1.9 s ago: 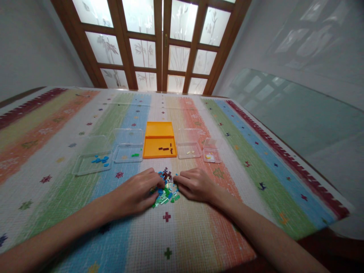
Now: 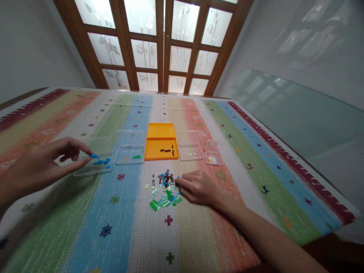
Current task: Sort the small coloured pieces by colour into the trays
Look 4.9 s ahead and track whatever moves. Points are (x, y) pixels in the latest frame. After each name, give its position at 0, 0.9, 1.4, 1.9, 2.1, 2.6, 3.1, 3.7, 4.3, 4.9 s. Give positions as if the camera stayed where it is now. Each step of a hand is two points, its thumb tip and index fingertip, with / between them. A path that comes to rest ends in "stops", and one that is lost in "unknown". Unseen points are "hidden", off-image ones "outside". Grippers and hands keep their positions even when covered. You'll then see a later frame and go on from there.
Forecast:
small blue piece: (93, 156) (97, 163) hidden hidden hidden hidden hidden hidden hidden hidden
small green piece: (154, 206) (154, 206) (154, 206) (154, 206) (155, 207) (155, 200) (125, 152) (134, 156) stops
left hand: (88, 157)/(87, 154) (95, 165)/(99, 161) (136, 205)/(145, 198) (152, 209)/(158, 207) (153, 207)/(157, 211) (156, 202)/(157, 203) (126, 157)/(129, 154) (127, 156)/(131, 152) (155, 208)/(158, 202) (157, 205)/(158, 208)

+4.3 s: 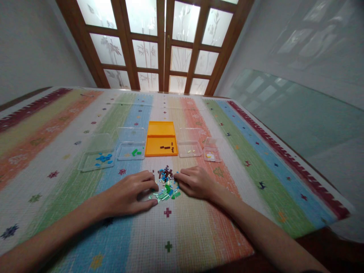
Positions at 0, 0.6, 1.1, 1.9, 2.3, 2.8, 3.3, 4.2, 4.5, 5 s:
small green piece: hidden hidden (156, 194) (132, 151) stops
small green piece: hidden hidden hidden hidden hidden (162, 196) (161, 191) (153, 177) (148, 166) (128, 145)
left hand: (155, 201)/(158, 195) (157, 198)/(158, 201) (156, 193)/(157, 198) (131, 154)/(130, 153) (136, 159)/(136, 154) (161, 202)/(164, 197) (161, 193)/(159, 193) (152, 179)/(153, 181) (146, 167)/(147, 171) (128, 148)/(128, 148)

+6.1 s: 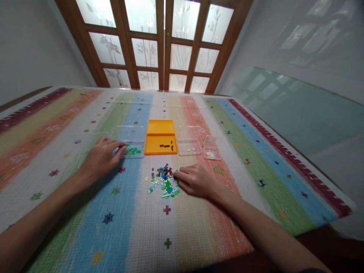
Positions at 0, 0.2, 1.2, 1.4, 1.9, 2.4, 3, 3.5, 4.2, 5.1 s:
small brown piece: (153, 176) (153, 176) (153, 176) (153, 176) (153, 176) (153, 176) (154, 175) (159, 145) (163, 139) (163, 139)
left hand: (125, 148)/(128, 149) (125, 149)/(126, 151) (123, 151)/(125, 152) (123, 152)/(127, 153) (125, 153)/(130, 155) (150, 177)/(161, 171) (150, 175)/(156, 178) (158, 144)/(160, 147) (157, 141)/(162, 143) (159, 172)/(161, 174)

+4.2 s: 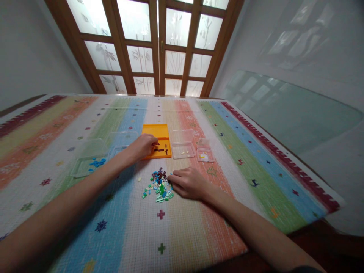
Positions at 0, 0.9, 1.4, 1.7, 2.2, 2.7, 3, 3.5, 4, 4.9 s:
small brown piece: hidden hidden (155, 177) (154, 176) (153, 169) (150, 153) stops
small brown piece: hidden hidden hidden hidden hidden hidden (164, 177) (165, 173) (165, 165) (157, 149)
left hand: (152, 146)/(157, 148) (153, 176)/(156, 178) (152, 179)/(158, 180) (153, 178)/(156, 181) (151, 169)/(152, 172) (149, 154)/(150, 158) (142, 157)/(147, 156) (130, 178)/(139, 174) (132, 182)/(140, 181) (135, 182)/(140, 181)
right hand: (171, 183)/(171, 184) (171, 176)/(169, 178) (166, 177)/(163, 175) (167, 177)/(168, 179) (166, 178)/(164, 179) (166, 179)/(164, 179) (166, 178)/(165, 180) (168, 173)/(167, 174) (168, 166)/(166, 167) (161, 152)/(159, 150)

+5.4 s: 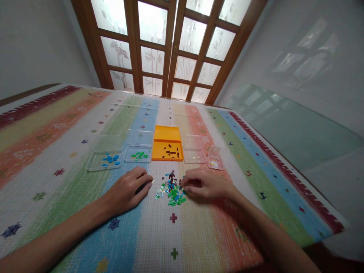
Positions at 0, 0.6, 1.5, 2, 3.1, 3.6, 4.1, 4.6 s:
small white piece: hidden (182, 186) (193, 167) (199, 155) hidden hidden hidden hidden
small white piece: hidden hidden hidden hidden (172, 181) (173, 182) (185, 169) (194, 153)
right hand: (188, 188)/(182, 191) (188, 190)/(184, 195) (193, 170)/(189, 172) (201, 154)/(199, 154) (175, 185)/(170, 185) (176, 186)/(172, 186) (186, 171)/(183, 171) (196, 155)/(193, 155)

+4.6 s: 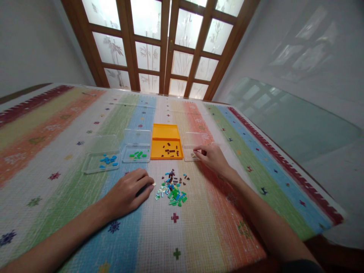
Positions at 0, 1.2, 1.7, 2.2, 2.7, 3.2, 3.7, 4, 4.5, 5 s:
small cream piece: (154, 184) (158, 185) (190, 152) hidden hidden hidden hidden hidden hidden hidden
small white piece: hidden hidden hidden hidden hidden hidden hidden (170, 186) (182, 170) (194, 155)
left hand: (152, 186)/(154, 187) (152, 187)/(156, 187) (153, 189)/(157, 191) (154, 193)/(160, 192) (154, 195)/(159, 194) (157, 194)/(161, 190) (157, 193)/(161, 193) (160, 193)/(161, 193) (157, 191)/(162, 193) (157, 191)/(162, 192)
right hand: (195, 152)/(193, 153) (162, 187)/(161, 187) (192, 152)/(191, 152) (182, 168)/(178, 169) (177, 185)/(170, 186) (176, 186)/(172, 187) (175, 187)/(171, 188) (174, 188)/(172, 188) (183, 172)/(182, 172) (196, 155)/(194, 155)

